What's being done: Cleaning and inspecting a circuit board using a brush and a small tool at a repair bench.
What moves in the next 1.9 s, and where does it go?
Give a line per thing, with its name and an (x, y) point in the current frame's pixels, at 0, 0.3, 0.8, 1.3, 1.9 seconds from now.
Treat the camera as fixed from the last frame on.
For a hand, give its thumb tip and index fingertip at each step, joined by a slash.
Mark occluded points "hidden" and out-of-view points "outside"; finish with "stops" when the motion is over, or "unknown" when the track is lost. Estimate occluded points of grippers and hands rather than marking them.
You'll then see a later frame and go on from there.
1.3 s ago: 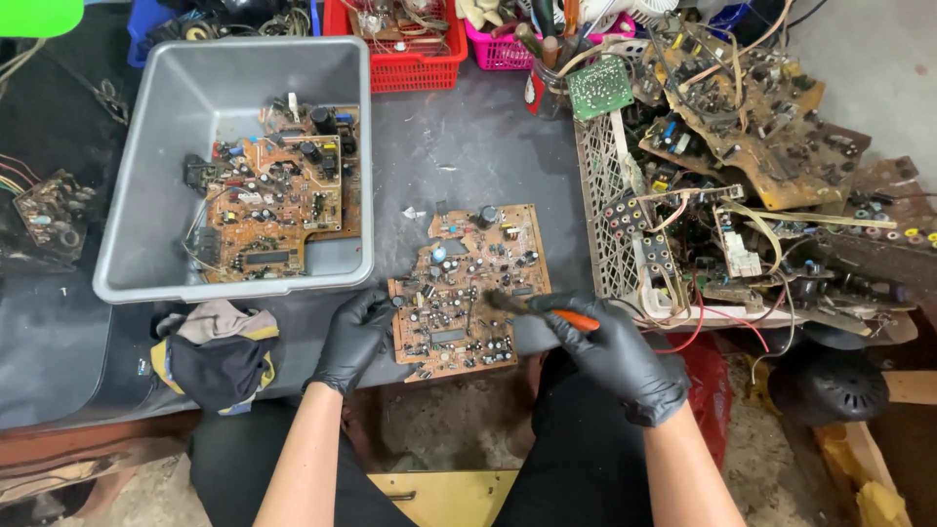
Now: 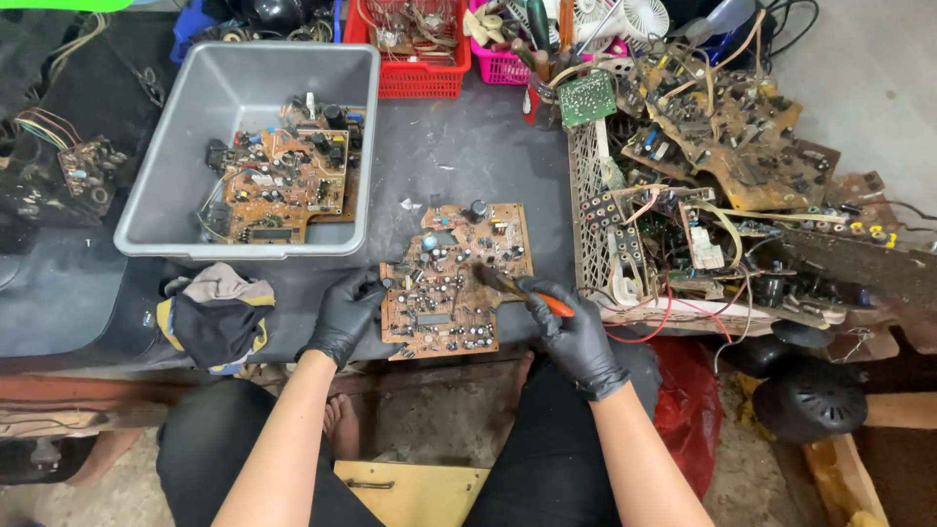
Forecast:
orange-handled brush: (524, 291) (532, 295) (530, 289) (531, 306) (458, 171)
right hand: (524, 293)/(523, 285) (540, 290)/(537, 284) (536, 284)/(529, 281) (543, 287)/(527, 294) (457, 147)/(448, 161)

